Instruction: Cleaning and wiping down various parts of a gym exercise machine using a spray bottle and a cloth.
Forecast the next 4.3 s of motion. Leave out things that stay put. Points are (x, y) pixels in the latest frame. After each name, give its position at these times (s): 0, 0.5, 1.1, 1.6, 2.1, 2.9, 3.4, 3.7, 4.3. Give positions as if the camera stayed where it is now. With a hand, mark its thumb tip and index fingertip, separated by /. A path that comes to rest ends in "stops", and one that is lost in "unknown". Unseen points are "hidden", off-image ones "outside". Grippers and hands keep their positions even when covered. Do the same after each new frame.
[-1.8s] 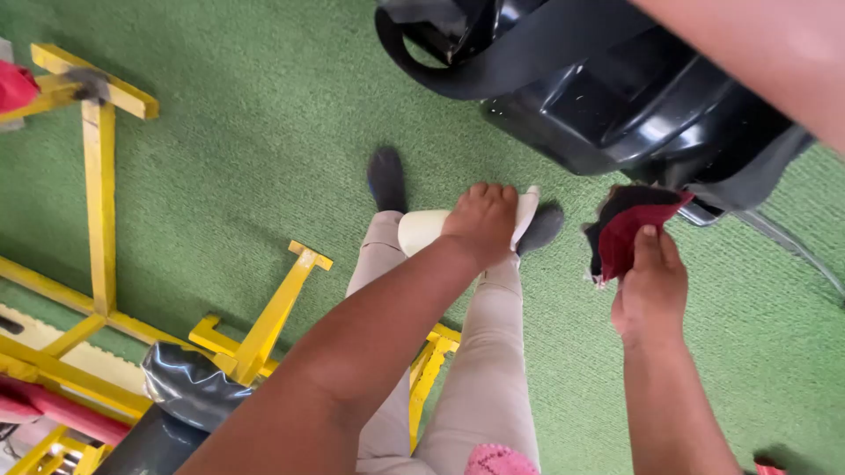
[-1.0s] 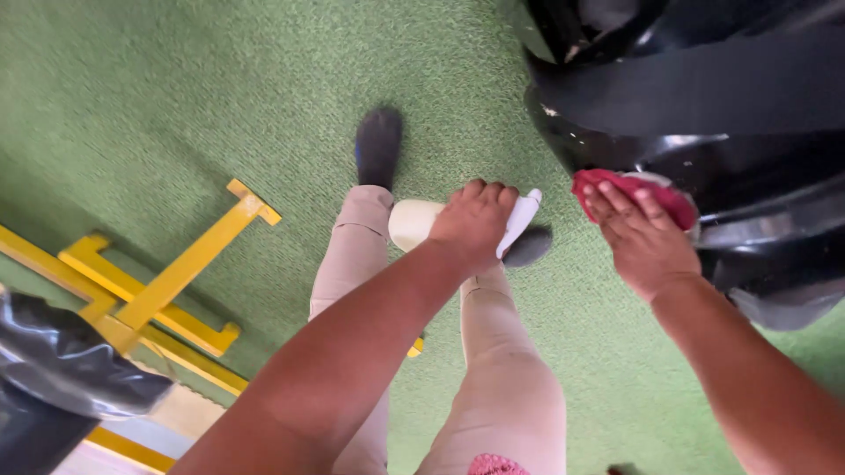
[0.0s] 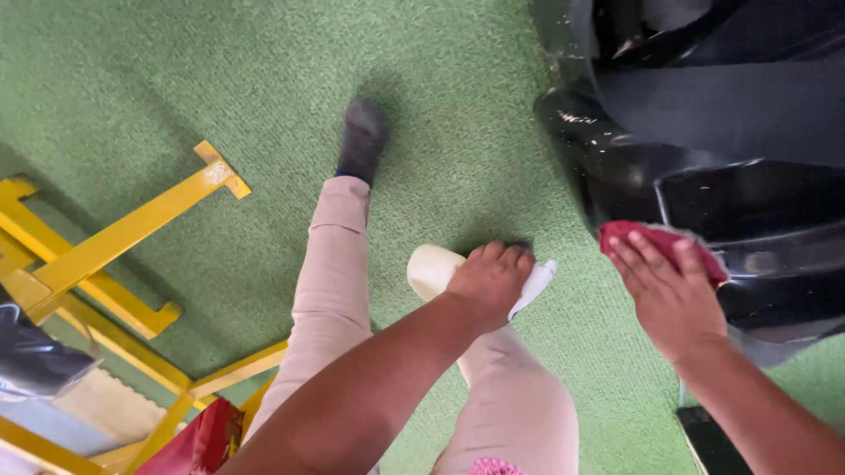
cream spray bottle with white nozzle: (473, 276) (466, 278) (484, 306) (500, 283) (486, 286) (466, 274) (427, 255) (403, 249) (394, 245)
dark red cleaning cloth: (663, 249) (598, 224) (642, 208) (727, 190) (653, 235) (575, 214) (691, 133) (597, 160) (671, 122)
left hand: (505, 300)/(526, 259) (512, 301)/(521, 246) (524, 330)/(537, 273) (545, 300)/(555, 247) (527, 308)/(541, 252) (503, 295)/(518, 240) (472, 265)/(477, 209) (448, 263)/(454, 207) (441, 252)/(446, 205)
right hand: (644, 289)/(614, 251) (574, 251)/(585, 219) (619, 213)/(649, 183) (697, 182)/(760, 148) (610, 247)/(666, 234) (554, 244)/(566, 217) (646, 132)/(692, 101) (589, 187)/(594, 156) (669, 120)/(703, 107)

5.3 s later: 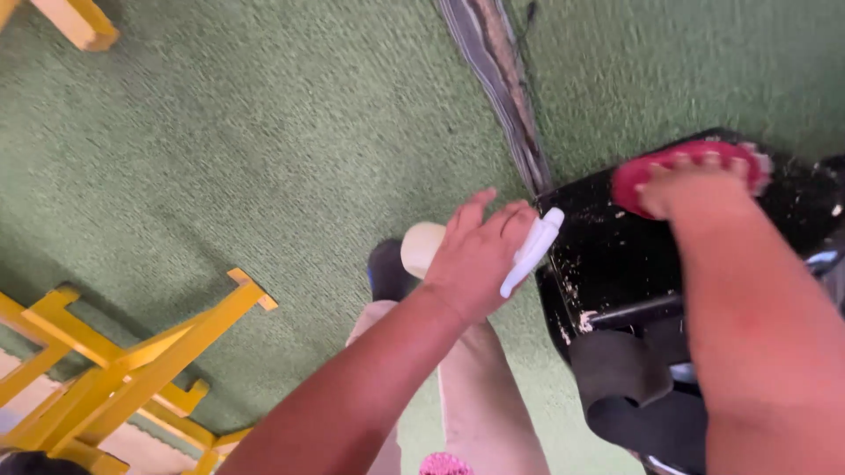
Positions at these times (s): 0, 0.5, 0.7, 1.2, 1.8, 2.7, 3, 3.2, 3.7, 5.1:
cream spray bottle with white nozzle: (475, 252) (479, 254) (482, 252) (482, 256) (490, 321) outside outside outside outside hidden
dark red cleaning cloth: (687, 172) (636, 195) (703, 161) (702, 237) (676, 281) outside outside outside outside hidden
left hand: (512, 267)/(531, 208) (518, 274)/(533, 207) (524, 271)/(539, 203) (524, 273)/(539, 214) (539, 340)/(558, 274) outside outside outside outside unknown
right hand: (642, 190)/(654, 165) (605, 212)/(614, 186) (673, 173)/(695, 153) (682, 237)/(725, 248) (701, 302)/(702, 274) outside outside outside outside unknown

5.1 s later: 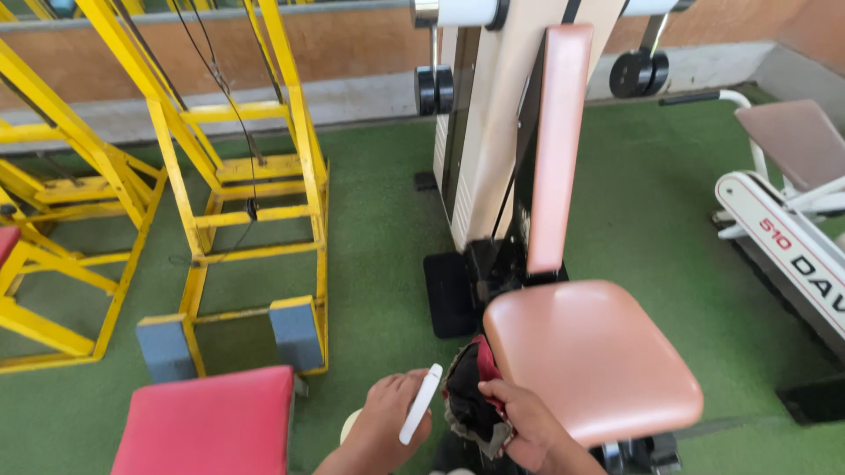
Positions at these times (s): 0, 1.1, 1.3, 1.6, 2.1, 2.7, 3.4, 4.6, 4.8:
cream spray bottle with white nozzle: (396, 416) (497, 260) (503, 242) (502, 236) (503, 238) (565, 249) (581, 278) (583, 276) (587, 266)
dark red cleaning cloth: (477, 393) (574, 312) (572, 314) (566, 320) (551, 333) (600, 351) (701, 350) (678, 348) (644, 296)
left hand: (423, 414)/(428, 376) (515, 269)/(535, 254) (519, 256)/(541, 246) (521, 247)/(532, 249) (517, 252)/(527, 253) (584, 257)/(596, 248) (582, 288)/(599, 277) (584, 286)/(602, 272) (587, 276)/(604, 261)
right hand: (484, 390)/(465, 397) (586, 306)/(571, 300) (582, 311)/(569, 304) (574, 321)/(565, 313) (559, 331)/(561, 332) (576, 359)/(615, 364) (687, 339)/(713, 349) (656, 332)/(687, 342) (619, 286)/(640, 283)

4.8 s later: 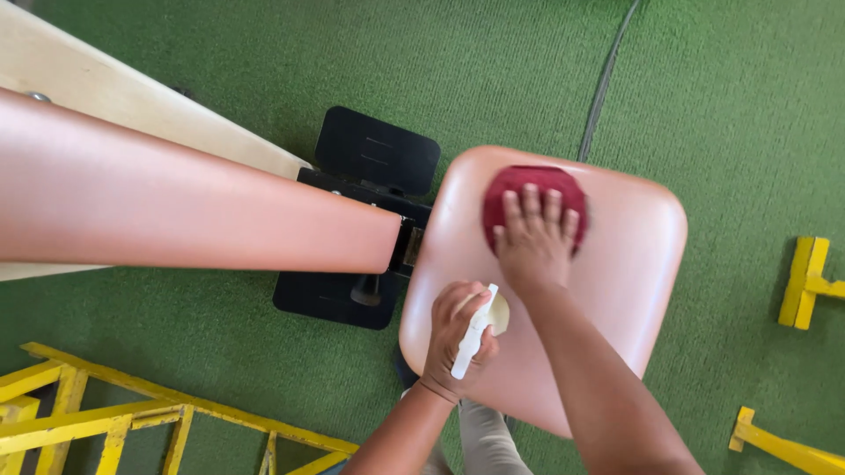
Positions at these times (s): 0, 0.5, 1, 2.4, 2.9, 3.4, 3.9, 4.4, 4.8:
cream spray bottle with white nozzle: (478, 323) (436, 355) (442, 367) (398, 377) (481, 361) (481, 363) (457, 353) (412, 367) (410, 362)
dark red cleaning cloth: (535, 211) (562, 328) (514, 217) (465, 317) (539, 397) (622, 257) (535, 272) (475, 277) (467, 168)
left hand: (491, 329)/(486, 293) (450, 362)/(438, 331) (454, 376)/(447, 344) (409, 368)/(389, 338) (499, 359)/(490, 321) (494, 366)/(492, 337) (470, 357)/(455, 325) (427, 371)/(406, 341) (429, 365)/(408, 338)
right hand: (500, 229)/(511, 192) (535, 353)/(539, 317) (480, 235)/(485, 201) (446, 358)/(436, 326) (526, 443)/(508, 410) (592, 275)/(607, 241) (512, 312)/(502, 275) (482, 322)/(457, 299) (444, 197)/(439, 165)

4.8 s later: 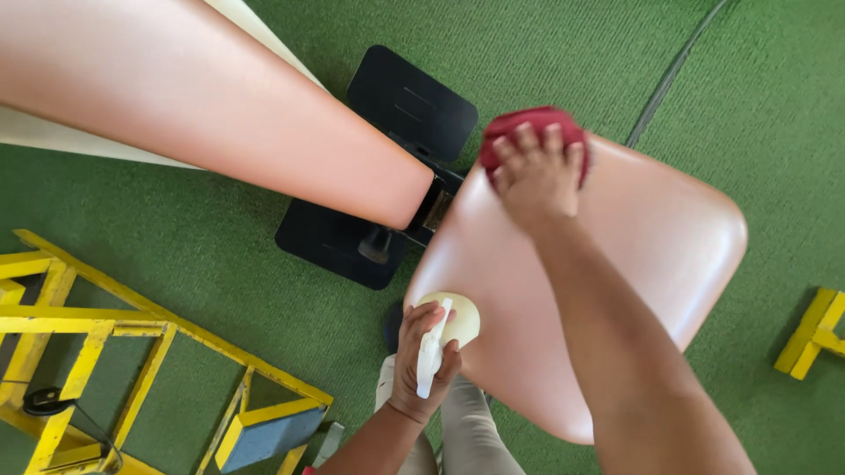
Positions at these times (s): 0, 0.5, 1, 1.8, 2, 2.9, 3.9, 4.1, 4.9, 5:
cream spray bottle with white nozzle: (440, 335) (426, 371) (379, 463) outside outside outside outside outside outside outside
dark red cleaning cloth: (533, 148) (491, 312) (505, 354) outside outside outside (258, 378) (230, 297) hidden hidden
left hand: (458, 343)/(443, 311) (446, 366)/(438, 323) (399, 454)/(386, 398) outside outside outside outside outside unknown
right hand: (502, 173)/(503, 139) (485, 362)/(459, 326) (520, 366)/(501, 346) outside outside outside (266, 455)/(265, 214) (224, 334)/(220, 129) unknown

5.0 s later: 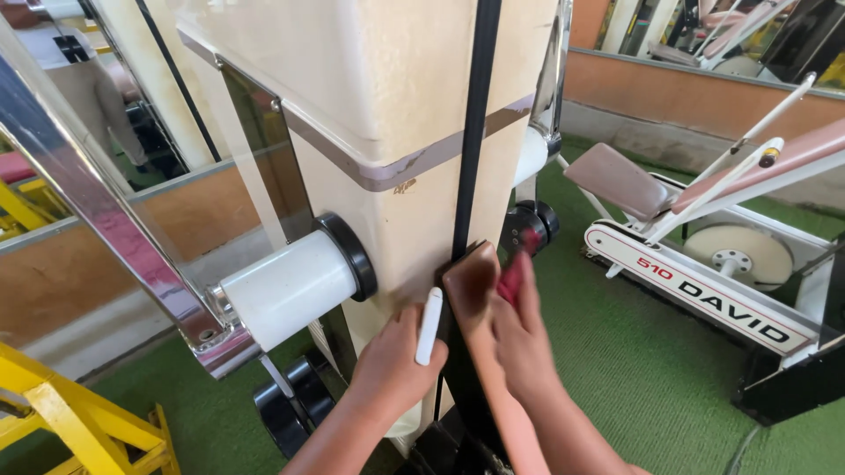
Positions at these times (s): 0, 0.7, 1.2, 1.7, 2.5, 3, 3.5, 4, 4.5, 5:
cream spray bottle with white nozzle: (416, 356) (441, 327) (452, 322) (438, 335) (441, 341) (444, 329) (444, 332) (444, 372) (405, 460) outside
dark red cleaning cloth: (516, 268) (537, 397) (480, 256) (537, 386) (540, 379) (505, 281) (505, 398) (508, 357) (482, 358) (454, 383)
left hand: (437, 345)/(423, 315) (459, 311)/(452, 286) (467, 318)/(462, 292) (459, 320)/(448, 274) (464, 323)/(454, 278) (462, 317)/(452, 276) (462, 320)/(463, 283) (462, 359)/(462, 316) (428, 453)/(429, 425) outside/(421, 455)
right hand: (496, 299)/(521, 266) (547, 387)/(547, 381) (473, 288)/(479, 248) (548, 372)/(531, 378) (536, 388)/(551, 368) (490, 300)/(516, 273) (499, 433)/(478, 401) (463, 379)/(458, 345) (479, 391)/(454, 358) (467, 422)/(444, 389)

